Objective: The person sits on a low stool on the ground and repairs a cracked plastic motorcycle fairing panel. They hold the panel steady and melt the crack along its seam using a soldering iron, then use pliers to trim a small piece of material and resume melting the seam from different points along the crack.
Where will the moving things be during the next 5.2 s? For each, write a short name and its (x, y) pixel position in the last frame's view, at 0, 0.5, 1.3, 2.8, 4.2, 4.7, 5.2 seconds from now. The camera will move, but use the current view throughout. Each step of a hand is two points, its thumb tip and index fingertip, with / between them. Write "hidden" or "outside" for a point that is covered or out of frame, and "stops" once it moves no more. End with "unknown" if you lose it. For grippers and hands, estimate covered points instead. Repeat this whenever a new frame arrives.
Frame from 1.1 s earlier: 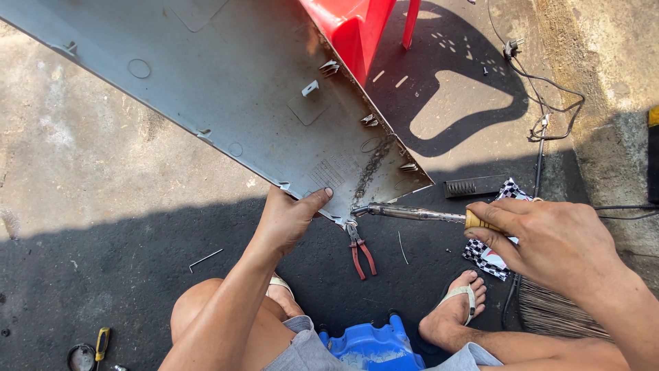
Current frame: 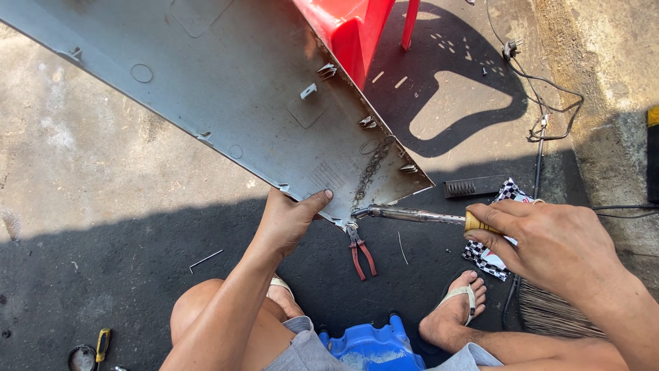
right hand: (478, 236)/(479, 209) (468, 239)/(473, 224) (482, 232)/(481, 203) (471, 234)/(472, 212) (473, 236)/(477, 213) stops

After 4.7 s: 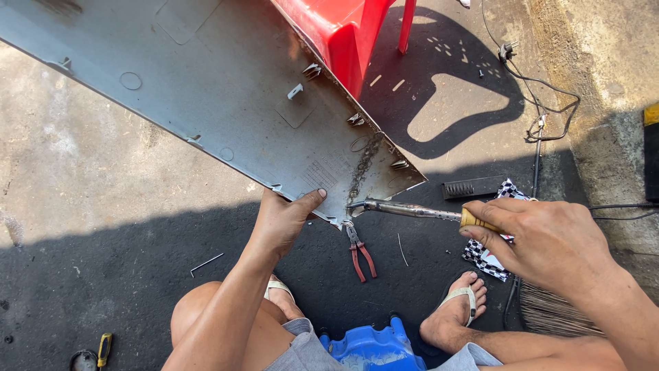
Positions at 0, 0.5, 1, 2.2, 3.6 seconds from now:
grey plastic fairing panel: (217, 94) (214, 94) (212, 93) (94, 80) (121, 104)
soldering iron with yellow wooden handle: (441, 214) (439, 215) (439, 216) (406, 213) (322, 168)
left hand: (319, 195)/(309, 183) (318, 195)/(309, 182) (317, 196)/(309, 183) (245, 153)/(217, 142) (260, 164)/(246, 154)
right hand: (473, 232)/(475, 206) (473, 231)/(475, 206) (472, 232)/(474, 207) (430, 229)/(432, 219) (320, 196)/(323, 196)

